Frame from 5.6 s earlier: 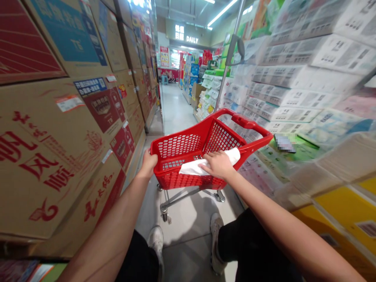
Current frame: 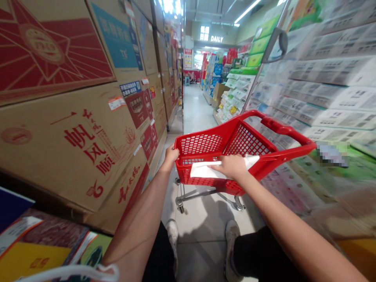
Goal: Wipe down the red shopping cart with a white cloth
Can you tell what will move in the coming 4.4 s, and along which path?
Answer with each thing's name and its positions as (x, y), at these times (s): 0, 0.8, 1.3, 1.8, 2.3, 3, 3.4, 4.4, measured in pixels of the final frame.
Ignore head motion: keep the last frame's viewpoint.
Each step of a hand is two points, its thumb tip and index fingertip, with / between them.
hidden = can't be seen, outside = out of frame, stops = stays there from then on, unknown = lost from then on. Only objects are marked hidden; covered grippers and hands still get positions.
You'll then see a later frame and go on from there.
white cloth: (222, 168) (209, 168) (262, 161) (203, 168) (263, 161) (231, 167) (256, 165) (240, 167)
right hand: (211, 165)/(225, 164) (193, 166)/(208, 166) (248, 160)/(262, 159) (189, 166)/(202, 165) (245, 159)/(259, 158) (219, 165)/(232, 162) (234, 161)/(249, 163) (219, 164)/(232, 166)

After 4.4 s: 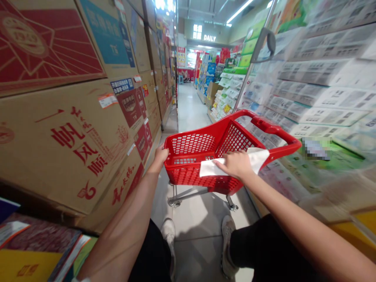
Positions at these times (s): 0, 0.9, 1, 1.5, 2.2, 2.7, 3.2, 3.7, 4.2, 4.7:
white cloth: (234, 163) (244, 161) (236, 163) (194, 169) (194, 168) (239, 161) (195, 167) (239, 156) (189, 166) (232, 158)
right hand: (214, 161)/(226, 162) (230, 154)/(240, 158) (219, 155)/(231, 160) (184, 163)/(195, 164) (181, 160)/(192, 165) (228, 151)/(238, 157) (188, 157)/(196, 162) (230, 147)/(239, 152) (181, 160)/(189, 162) (214, 154)/(227, 157)

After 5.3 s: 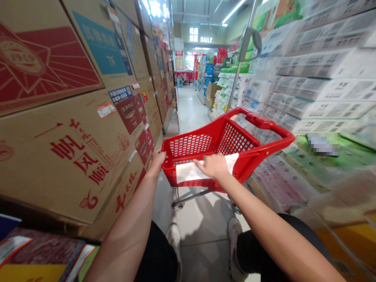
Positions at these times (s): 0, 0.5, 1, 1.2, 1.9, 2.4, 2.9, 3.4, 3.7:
red shopping cart: (216, 155) (218, 154) (215, 155) (214, 154) (214, 153) (214, 155) (212, 158) (208, 160) (210, 161)
white cloth: (206, 168) (203, 168) (220, 162) (240, 156) (202, 167) (219, 163) (221, 165) (264, 152) (260, 153)
left hand: (167, 154)/(166, 147) (170, 154)/(170, 147) (168, 154)/(168, 147) (168, 153)/(169, 146) (168, 153)/(167, 146) (168, 152)/(166, 146) (167, 154)/(165, 145) (167, 153)/(166, 145) (197, 154)/(199, 149)
right hand: (196, 160)/(208, 164) (192, 159)/(201, 163) (211, 152)/(220, 157) (229, 148)/(234, 152) (197, 160)/(203, 161) (208, 157)/(214, 159) (214, 161)/(220, 162) (273, 146)/(276, 143) (260, 147)/(262, 150)

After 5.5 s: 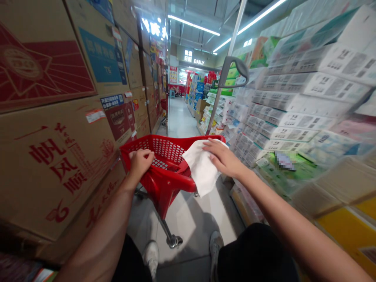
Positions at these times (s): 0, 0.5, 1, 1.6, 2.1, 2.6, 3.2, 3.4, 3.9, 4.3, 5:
red shopping cart: hidden (171, 164) (187, 160) (197, 161) (192, 166) (195, 166) (196, 164) (193, 163) (192, 163) (190, 163) (187, 163)
white cloth: (203, 164) (201, 161) (203, 167) (218, 166) (217, 162) (201, 163) (206, 164) (202, 162) (210, 160) (202, 159) (198, 161)
right hand: (211, 157)/(203, 151) (201, 157)/(198, 159) (198, 161)/(198, 157) (212, 158)/(210, 155) (215, 151)/(217, 156) (187, 159)/(190, 158) (196, 157)/(193, 152) (191, 156)/(192, 149) (200, 153)/(199, 148) (192, 152)/(195, 151) (188, 151)/(190, 152)

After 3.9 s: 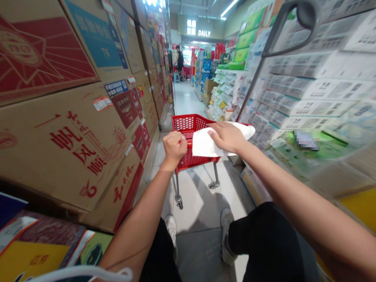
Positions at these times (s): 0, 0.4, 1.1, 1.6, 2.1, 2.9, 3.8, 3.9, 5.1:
white cloth: (219, 140) (210, 140) (206, 141) (206, 143) (215, 139) hidden (202, 141) (209, 138) (223, 140)
left hand: (183, 138)/(179, 147) (178, 136)/(174, 145) (176, 137)/(172, 146) (176, 137)/(172, 146) (180, 138)/(176, 147) (178, 139)/(174, 147) (181, 136)/(176, 146) (180, 136)/(176, 146) (169, 135)/(168, 144)
right hand: (208, 133)/(207, 128) (200, 132)/(202, 132) (195, 131)/(198, 133) (198, 135)/(199, 132) (201, 123)/(209, 128) unknown

